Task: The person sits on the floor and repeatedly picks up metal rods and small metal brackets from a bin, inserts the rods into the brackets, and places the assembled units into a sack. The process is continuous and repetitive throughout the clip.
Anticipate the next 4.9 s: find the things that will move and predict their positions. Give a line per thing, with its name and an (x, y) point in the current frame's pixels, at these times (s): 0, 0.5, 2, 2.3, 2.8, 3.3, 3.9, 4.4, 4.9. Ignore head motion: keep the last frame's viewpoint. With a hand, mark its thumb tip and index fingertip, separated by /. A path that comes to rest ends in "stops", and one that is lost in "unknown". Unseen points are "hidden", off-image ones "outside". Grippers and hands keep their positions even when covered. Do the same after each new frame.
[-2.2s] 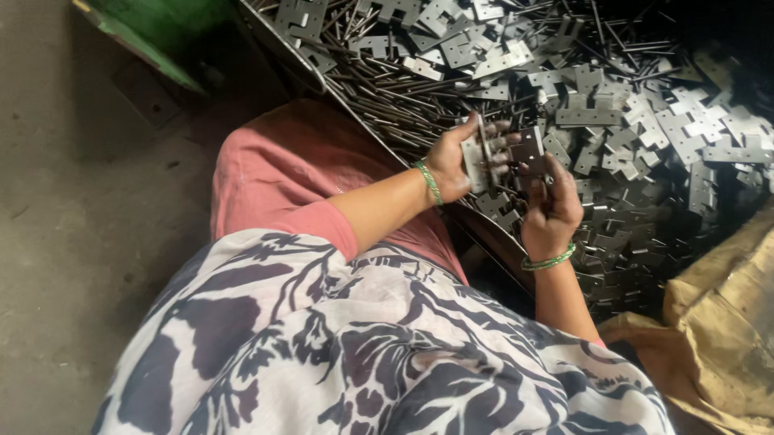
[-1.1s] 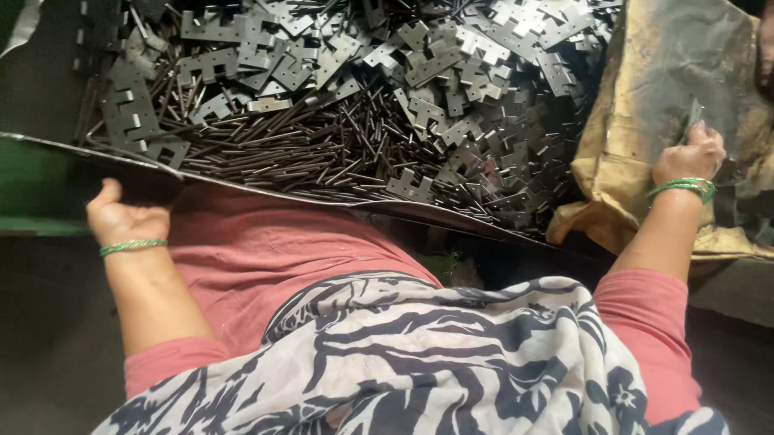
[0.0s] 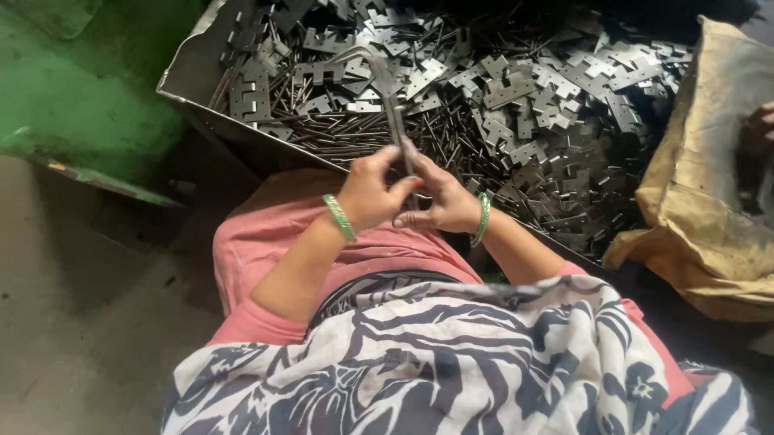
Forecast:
two-pronged metal hook rake: (389, 103) (410, 76) (390, 140) (430, 166) (258, 27) (320, 81) (250, 16) (295, 48) (233, 40)
left hand: (418, 179)/(412, 162) (294, 116)/(270, 90) (288, 108)/(263, 92) (281, 110)/(266, 95) (266, 118)/(259, 89) (268, 112)/(254, 81) (256, 114)/(238, 79) (258, 117)/(234, 80) (265, 121)/(240, 80)
right hand: (402, 217)/(403, 136) (415, 138)/(416, 117) (429, 196)/(427, 138) (474, 221)/(472, 159) (292, 68)/(295, 6) (374, 115)/(351, 64) (277, 38)/(274, 47) (335, 74)/(342, 72) (287, 65)/(249, 4)

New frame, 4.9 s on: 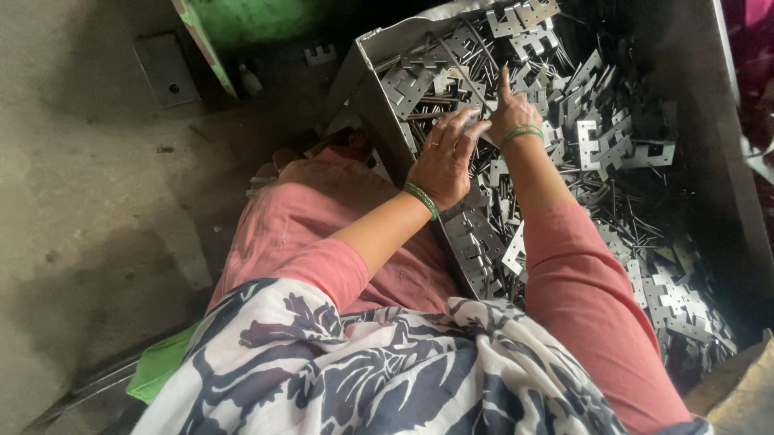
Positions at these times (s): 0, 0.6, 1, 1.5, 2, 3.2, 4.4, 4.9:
two-pronged metal hook rake: (474, 70) (538, 204) (610, 263) (481, 73) (579, 149) (557, 259) (509, 207) (533, 271)
left hand: (459, 154)/(485, 119) (463, 142)/(483, 116) (462, 148)/(483, 122) (464, 144)/(485, 114) (461, 136)/(484, 108) (458, 143)/(473, 114) (509, 257)/(503, 242) (535, 251)/(536, 190)
right hand: (490, 120)/(511, 60) (557, 268)/(577, 213) (595, 321)/(635, 295) (475, 98)/(512, 71) (572, 204)/(611, 163) (574, 343)/(597, 282) (562, 268)/(544, 211) (533, 330)/(563, 288)

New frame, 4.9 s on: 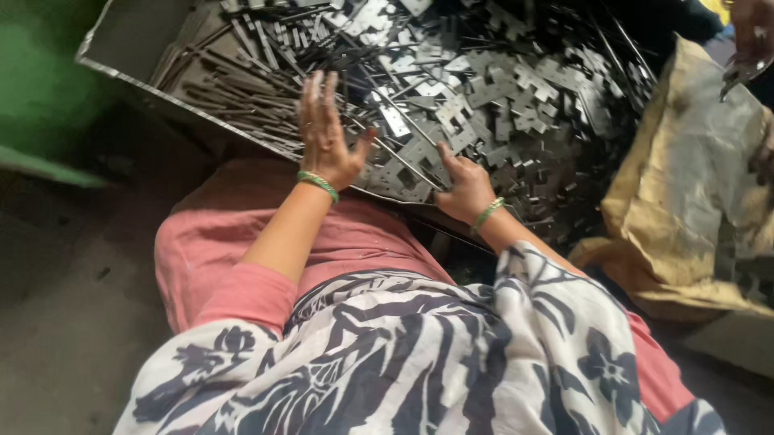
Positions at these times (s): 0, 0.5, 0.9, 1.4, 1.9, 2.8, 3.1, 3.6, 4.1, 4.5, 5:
two-pronged metal hook rake: (405, 143) (599, 136) (613, 122) (605, 121) (566, 173) (586, 105) (327, 48) (217, 118) stops
metal hinge leaf: hidden hidden hidden hidden hidden hidden hidden hidden hidden (346, 111) (360, 82)
left hand: (378, 127)/(328, 73) (383, 153)/(369, 129) (383, 152)/(370, 130) (387, 157)/(375, 138) (384, 150)/(373, 128) (370, 133)/(365, 108) (356, 143)/(357, 119) (352, 148)/(348, 122) (341, 130)/(330, 104) (351, 121)/(342, 114) (395, 94)/(369, 75)
right hand: (439, 192)/(438, 138) (564, 154)/(613, 157) (570, 144)/(622, 146) (585, 161)/(628, 143) (574, 219)/(595, 188) (587, 168)/(617, 135) (353, 111)/(370, 58) (294, 141)/(269, 85) (525, 172)/(534, 145) (485, 178)/(495, 146) (514, 165)/(525, 147)

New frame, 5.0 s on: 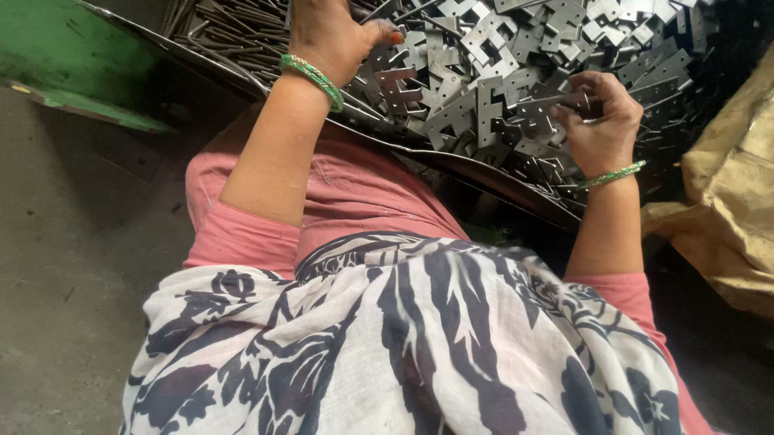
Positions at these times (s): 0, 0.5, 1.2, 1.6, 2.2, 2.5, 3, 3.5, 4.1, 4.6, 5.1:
metal hinge leaf: (369, 14) (272, 27) (400, 42) (427, 122) (655, 128) outside hidden hidden hidden hidden hidden
metal hinge leaf: (559, 106) (558, 121) (560, 106) (479, 91) (730, 126) outside hidden hidden hidden hidden hidden
metal hinge leaf: hidden hidden hidden hidden hidden (390, 72) (397, 62) (333, 43) (265, 24) (431, 110) (569, 125)
metal hinge leaf: hidden hidden hidden hidden hidden hidden (544, 135) (552, 146) (561, 132) (427, 129) (604, 142)
left hand: (400, 27)/(367, 5) outside (390, 44)/(395, 32) (409, 69)/(445, 69) (369, 90)/(353, 68) (393, 81)/(385, 66) (365, 28)/(371, 33) unknown
right hand: (550, 115)/(567, 92) (559, 134)/(564, 116) (555, 119)/(567, 94) (475, 125)/(492, 77) outside (620, 130)/(644, 93) (539, 157)/(550, 123) (568, 133)/(573, 118) (563, 123)/(565, 90) (442, 151)/(442, 92) outside

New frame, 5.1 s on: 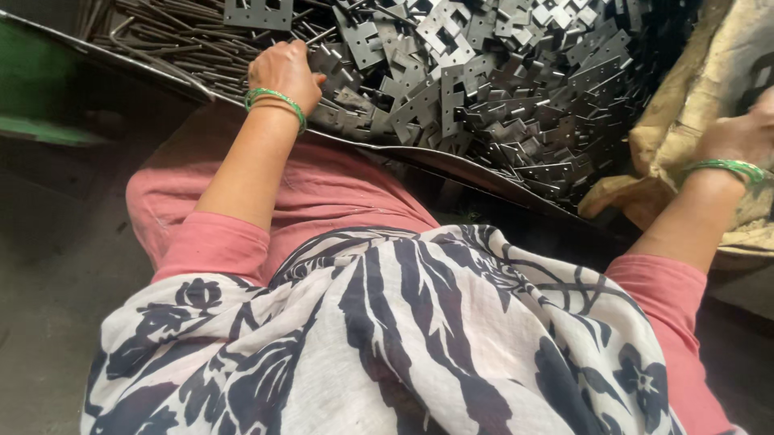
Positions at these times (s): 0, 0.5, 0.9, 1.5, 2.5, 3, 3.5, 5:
metal hinge leaf: (535, 106) (734, 113) (734, 113) (734, 113) hidden hidden hidden hidden
metal hinge leaf: (570, 120) (744, 119) (744, 119) (744, 119) hidden hidden hidden hidden
metal hinge leaf: hidden (358, 53) (311, 70) hidden (626, 27) (761, 121) (761, 121) hidden
metal hinge leaf: hidden hidden (537, 67) (527, 121) (634, 33) (771, 128) (771, 128) hidden
metal hinge leaf: hidden hidden hidden hidden hidden (392, 25) outside (724, 43)
metal hinge leaf: hidden hidden hidden hidden hidden hidden (480, 90) (736, 50)
left hand: (320, 78)/(298, 60) (359, 54)/(349, 41) (324, 46)/(324, 46) (375, 17)/(376, 11) (447, 39)/outside (406, 41)/(385, 20) outside (378, 78)/(378, 38)
right hand: (748, 117)/outside (511, 89)/(511, 52) (552, 62)/(565, 47) (531, 103)/(517, 81) (631, 85)/(649, 51) (590, 96)/(590, 67) (501, 91)/(489, 84) (703, 88)/(723, 66)

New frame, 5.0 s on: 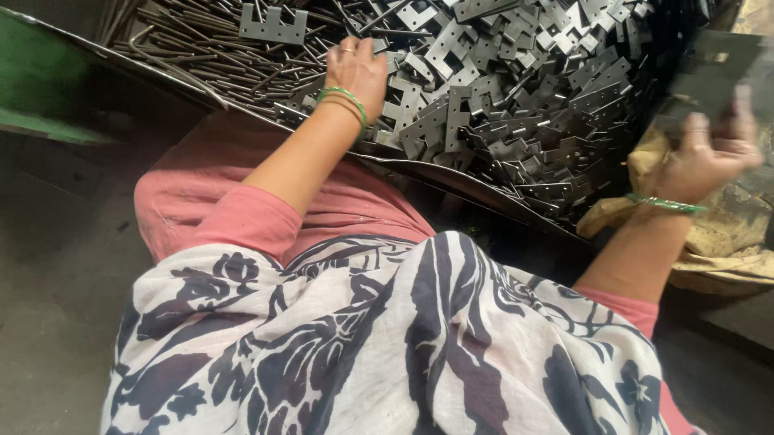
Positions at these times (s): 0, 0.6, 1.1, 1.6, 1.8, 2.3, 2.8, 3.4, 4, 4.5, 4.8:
metal hinge leaf: (708, 82) (741, 154) (741, 154) (741, 154) (741, 154) hidden hidden hidden hidden hidden hidden
metal hinge leaf: (718, 89) (751, 165) (751, 165) (751, 165) (751, 165) hidden hidden hidden hidden hidden hidden
metal hinge leaf: hidden (414, 107) (291, 16) (336, 12) (349, 11) (420, 105) (754, 117) (738, 184) hidden hidden hidden
metal hinge leaf: hidden hidden hidden (534, 139) (523, 134) (436, 127) (759, 122) (745, 189) hidden hidden hidden
metal hinge leaf: hidden hidden hidden hidden hidden hidden hidden (284, 18) (321, 4) (401, 24) (382, 59)
metal hinge leaf: hidden hidden hidden hidden hidden hidden hidden (505, 132) (583, 114) (552, 136) (525, 113)
left hand: (383, 97)/(385, 59) (410, 106)/(409, 99) (319, 14)/outside (367, 55)/(374, 42) (364, 28)/(364, 18) (445, 100)/(443, 87) (383, 137)/(390, 124) (326, 10)/(321, 9) outside (383, 51)/(388, 31) (403, 43)/(416, 38)
right hand: (689, 121)/(707, 101) (515, 137)/(504, 103) (516, 116)/(502, 99) (535, 157)/(539, 128) (542, 148)/(541, 127) (451, 139)/(458, 110) (747, 161)/(761, 133) (506, 142)/(498, 127) (610, 102)/(583, 82) (557, 126)/(555, 96) (514, 132)/(523, 88)

